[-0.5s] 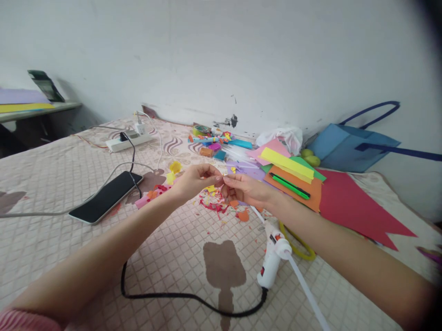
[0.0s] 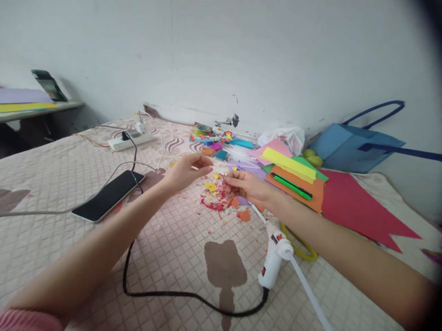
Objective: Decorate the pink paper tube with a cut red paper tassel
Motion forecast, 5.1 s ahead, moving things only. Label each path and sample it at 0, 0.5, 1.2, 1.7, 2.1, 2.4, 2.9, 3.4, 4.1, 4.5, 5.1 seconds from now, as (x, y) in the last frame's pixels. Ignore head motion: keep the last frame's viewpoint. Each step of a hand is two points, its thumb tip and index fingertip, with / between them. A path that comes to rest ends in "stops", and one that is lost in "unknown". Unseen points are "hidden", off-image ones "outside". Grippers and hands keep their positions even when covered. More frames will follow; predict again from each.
pink decorated paper tube: hidden hidden (176, 196) (183, 197) (185, 199) (185, 199) (185, 198) stops
red paper tassel: (229, 197) (231, 195) (233, 191) (238, 195) (239, 197) (238, 196) (235, 195) (232, 196) (231, 196) (230, 197) (230, 200)
left hand: (211, 170)/(210, 168) (198, 174)/(193, 166) (208, 179)/(207, 170) (219, 186)/(217, 184) (220, 191)/(220, 184) (221, 190)/(217, 185) (224, 182)/(221, 185) (222, 178)/(217, 183) (217, 172)/(218, 177) (219, 175)/(219, 176) (217, 174)/(219, 173)

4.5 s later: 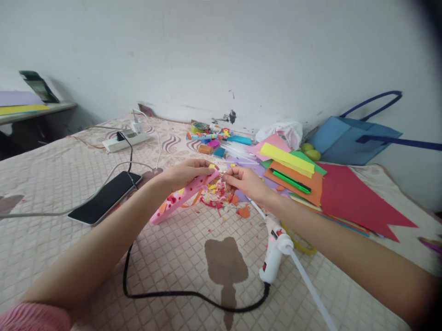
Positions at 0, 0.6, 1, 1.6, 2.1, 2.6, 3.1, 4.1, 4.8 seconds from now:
red paper tassel: (229, 194) (228, 197) (229, 197) (232, 197) (234, 196) (234, 197) (233, 201) (235, 206) (232, 207)

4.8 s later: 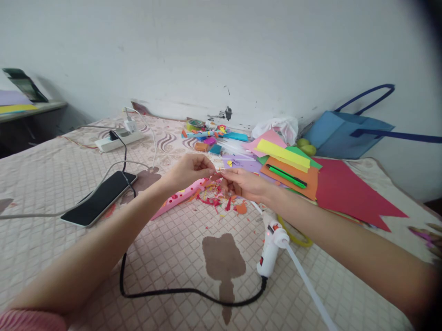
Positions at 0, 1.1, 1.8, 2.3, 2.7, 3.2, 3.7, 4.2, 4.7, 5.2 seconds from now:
red paper tassel: (228, 203) (225, 195) (223, 202) (225, 197) (225, 197) (224, 195) (226, 196) (223, 196) (224, 199) (225, 203)
left hand: (215, 173)/(214, 173) (215, 171)/(214, 172) (215, 170)/(214, 171) (214, 170)/(214, 168) (213, 170)/(213, 171) (214, 169)/(213, 171) (212, 168)/(213, 170) (215, 170)/(211, 176) (214, 168)/(211, 175) (209, 182)/(203, 173)
right hand: (217, 172)/(217, 181) (219, 173)/(220, 179) (213, 176)/(216, 179) (214, 175)/(219, 178) (213, 177)/(216, 177) (213, 175)/(216, 173) (214, 176)/(219, 178) (214, 178)/(216, 177) (212, 178)/(217, 182) (222, 180)/(228, 182)

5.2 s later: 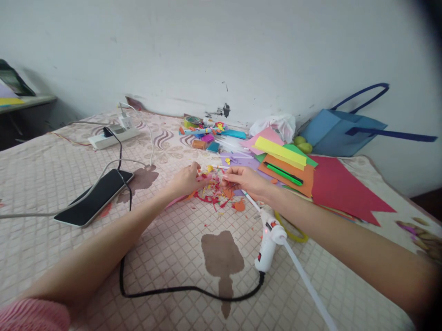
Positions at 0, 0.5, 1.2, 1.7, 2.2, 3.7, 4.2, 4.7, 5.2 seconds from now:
pink decorated paper tube: (178, 200) (177, 192) (182, 196) (174, 196) (162, 209) (165, 212) (164, 215) stops
red paper tassel: (224, 201) (226, 203) (227, 201) (228, 204) (227, 213) hidden hidden hidden hidden
white hot glue gun: (269, 239) (269, 239) (269, 239) (269, 239) (269, 239) (256, 232) (245, 214) (243, 211) (243, 210)
left hand: (207, 181)/(201, 171) (206, 179)/(205, 174) (212, 176)/(210, 173) (209, 181)/(210, 179) (198, 192)/(204, 183) (195, 191)/(203, 188) stops
right hand: (220, 178)/(227, 181) (218, 184)/(224, 185) (217, 180)/(224, 182) (218, 194)/(222, 195) (221, 211)/(220, 216) (247, 238)/(236, 246) (237, 219)/(236, 240) (235, 216)/(234, 243) (234, 216)/(233, 244)

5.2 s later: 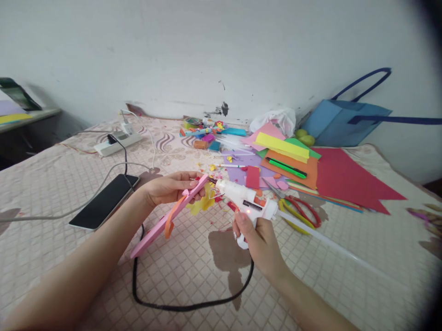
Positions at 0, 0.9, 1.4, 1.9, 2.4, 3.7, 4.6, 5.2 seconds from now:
pink decorated paper tube: (170, 214) (169, 213) (172, 214) (173, 214) (174, 217) (176, 221) stops
red paper tassel: hidden (234, 207) (234, 207) hidden hidden (227, 222) stops
white hot glue gun: (247, 204) (274, 196) (274, 203) stops
left hand: (197, 186)/(205, 184) (197, 183)/(204, 181) (200, 185)/(207, 182) (202, 188)/(208, 185) (205, 190)/(211, 187) (208, 195)/(216, 192) (209, 199)/(215, 193) (210, 203)/(215, 197)
right hand: (238, 211)/(239, 238) (264, 201)/(267, 210) (276, 229)/(280, 229) (224, 231)/(223, 229) (223, 213)/(226, 214) (221, 195)/(228, 189) (222, 190)/(224, 190) (218, 194)/(225, 194)

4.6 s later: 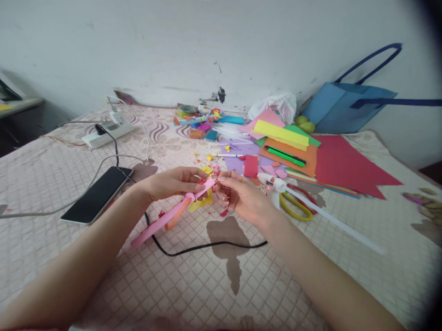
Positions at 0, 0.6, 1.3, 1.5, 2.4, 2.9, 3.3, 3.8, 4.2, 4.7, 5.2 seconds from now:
pink decorated paper tube: (174, 211) (174, 212) (174, 213) (176, 212) (172, 208) (172, 190) (174, 185) (168, 173) (163, 174) (174, 174) (178, 173)
red paper tassel: (224, 211) (225, 213) (225, 212) (226, 212) (221, 206) (208, 178) (203, 175) (195, 162) (182, 145) (188, 165) (189, 165)
left hand: (205, 190)/(211, 183) (206, 193)/(211, 187) (205, 189)/(211, 183) (206, 190)/(212, 183) (202, 178)/(203, 171) (193, 160)/(192, 150) (193, 150)/(188, 147) (185, 134)/(179, 130) (181, 118)/(175, 114) (184, 141)/(176, 138) (176, 151)/(167, 143)
right hand: (218, 179)/(221, 180) (215, 183)/(222, 184) (223, 174)/(224, 184) (221, 174)/(219, 189) (237, 171)/(226, 174) (236, 180)/(228, 175) (237, 199)/(229, 191) (244, 235)/(235, 236) (243, 226)/(241, 237) (229, 219)/(230, 230) (241, 196)/(230, 205)

